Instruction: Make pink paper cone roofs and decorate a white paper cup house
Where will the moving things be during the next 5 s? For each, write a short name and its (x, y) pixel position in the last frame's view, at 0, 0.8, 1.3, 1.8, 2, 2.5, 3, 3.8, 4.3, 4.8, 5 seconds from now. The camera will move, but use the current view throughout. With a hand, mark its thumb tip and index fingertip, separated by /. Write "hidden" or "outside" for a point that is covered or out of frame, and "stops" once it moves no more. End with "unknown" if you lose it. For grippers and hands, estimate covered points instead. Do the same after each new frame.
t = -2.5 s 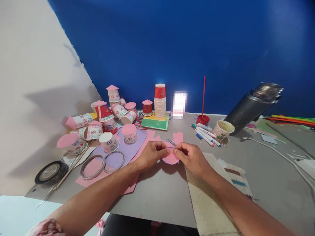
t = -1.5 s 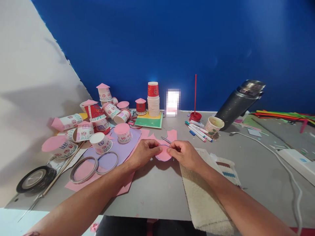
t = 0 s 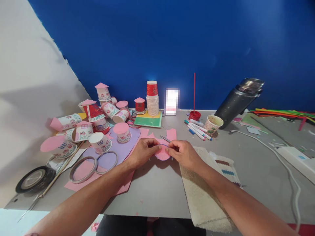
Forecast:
pink paper circle: (163, 153) (163, 154) (163, 153) (163, 149) (163, 150) (162, 153) (161, 152) (160, 149) (161, 150) (160, 147) (160, 147)
left hand: (161, 148)/(159, 151) (162, 149)/(161, 152) (163, 148)/(161, 152) (160, 144)/(158, 148) (162, 144)/(160, 148) (163, 147)/(162, 147) (161, 146)/(158, 150) (160, 144)/(158, 149) (161, 145)/(158, 149) (159, 142)/(156, 146) (158, 141)/(156, 144)
right hand: (166, 149)/(169, 155) (167, 149)/(170, 154) (166, 150)/(171, 155) (169, 146)/(169, 148) (168, 147)/(168, 148) (167, 148)/(166, 150) (166, 147)/(165, 149) (202, 128)/(201, 132) (192, 139)/(194, 143) (185, 122)/(187, 117) unknown

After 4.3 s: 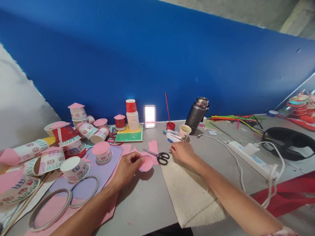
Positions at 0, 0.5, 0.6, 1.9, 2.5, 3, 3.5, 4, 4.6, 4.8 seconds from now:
white and blue glue tube: hidden hidden hidden (154, 146) (151, 152) (149, 156) (149, 155) (149, 156) (148, 157) (153, 151)
left hand: (145, 159)/(143, 164) (143, 156)/(141, 161) (142, 156)/(141, 160) (144, 160)/(138, 162) (138, 151)/(142, 152) (134, 149)/(144, 152) (139, 153)/(143, 152) (145, 160)/(146, 156) (145, 163)/(147, 157) (146, 165)/(148, 159)
right hand: (172, 149)/(174, 152) (165, 134)/(166, 130) unknown

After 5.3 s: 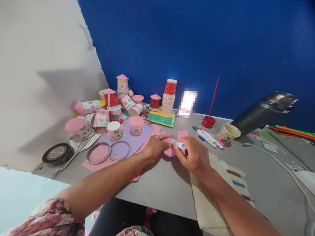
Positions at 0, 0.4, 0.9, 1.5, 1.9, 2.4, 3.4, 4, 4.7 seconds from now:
white and blue glue tube: (179, 144) (179, 146) (189, 142) (186, 141) (186, 142) (195, 133) hidden hidden (197, 136)
black-handled scissors: (177, 144) (177, 144) (177, 144) (177, 144) (177, 144) (177, 144) (177, 144) (200, 135) (201, 152)
left hand: (172, 147)/(174, 139) (173, 147)/(176, 143) (170, 149)/(174, 140) (177, 149)/(178, 143) (173, 137)/(175, 139) (174, 148)/(173, 145) unknown
right hand: (177, 145)/(176, 143) (177, 145)/(178, 144) (185, 142)/(186, 139) (183, 142)/(184, 141) (184, 142)/(184, 140) (193, 134)/(193, 134) (197, 139)/(197, 140) (198, 140)/(200, 143) (201, 158)/(200, 157)

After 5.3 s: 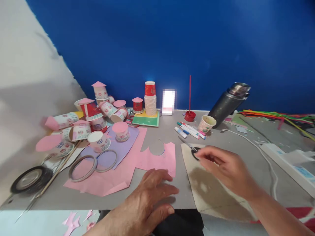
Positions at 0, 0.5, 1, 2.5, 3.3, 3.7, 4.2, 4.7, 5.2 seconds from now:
thin gray ring: (106, 161) (104, 162) (105, 157) (170, 163) stops
left hand: (169, 205)/(177, 191) (96, 175)/(99, 172) (98, 166)/(99, 168) (162, 171)/(167, 167) (164, 170)/(165, 168) (160, 165)/(164, 164) (161, 167)/(164, 166) (165, 172)/(165, 159) (165, 172)/(171, 169)

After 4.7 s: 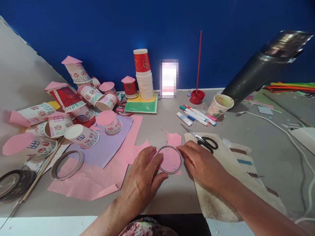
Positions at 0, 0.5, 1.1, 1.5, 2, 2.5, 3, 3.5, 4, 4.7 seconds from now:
white marker with blue end: hidden hidden hidden (199, 112) (199, 112) (207, 111) (203, 141) (176, 150) (170, 154) (179, 154)
left hand: (164, 172)/(163, 156) (163, 173)/(170, 170) (165, 178)/(170, 181) (164, 179)/(168, 181) (163, 177)/(167, 180) (161, 176)/(168, 177) (166, 180)/(170, 180) (167, 182)/(169, 182) (167, 183)/(173, 180) (167, 183)/(171, 181)
right hand: (186, 156)/(178, 157) (186, 155)/(178, 157) (184, 154)/(178, 158) (206, 128)/(203, 132) (210, 121)/(209, 120) (217, 118)/(214, 119) (209, 136)/(209, 135) (180, 149)/(180, 150) (173, 153)/(170, 153) (181, 153)/(182, 159)

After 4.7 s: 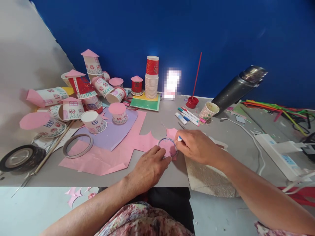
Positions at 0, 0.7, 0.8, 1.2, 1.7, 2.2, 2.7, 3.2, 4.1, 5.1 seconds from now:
black-handled scissors: (194, 133) (194, 133) (194, 133) (194, 133) (194, 133) (194, 133) (194, 133) (196, 135) (187, 125) (229, 151)
thin gray ring: (167, 149) (167, 148) (168, 148) (168, 147) (168, 148) (167, 148) (167, 147) (119, 139) stops
white marker with blue end: (178, 141) (181, 140) (181, 140) (181, 141) (176, 136) (206, 135) (215, 125) (213, 122) stops
pink paper scrap with curved cutouts: (157, 144) (157, 144) (157, 144) (157, 144) (157, 144) (157, 144) (157, 144) (157, 144) (157, 144) (173, 141)
left hand: (166, 164)/(169, 163) (165, 163)/(165, 167) (166, 164)/(165, 166) (166, 165)/(166, 163) (167, 166)/(166, 163) (167, 160)/(166, 161) (170, 156)/(168, 136) (129, 155)/(121, 143) (141, 156)/(143, 150) (174, 146)/(176, 142)
right hand: (179, 140)/(179, 145) (179, 136)/(179, 141) (179, 136)/(179, 140) (177, 138)/(177, 141) (172, 134)/(171, 136) (197, 134)/(193, 136) (210, 131)/(205, 128) (198, 137)/(197, 137) (183, 132)/(186, 129) (217, 159)/(204, 154)

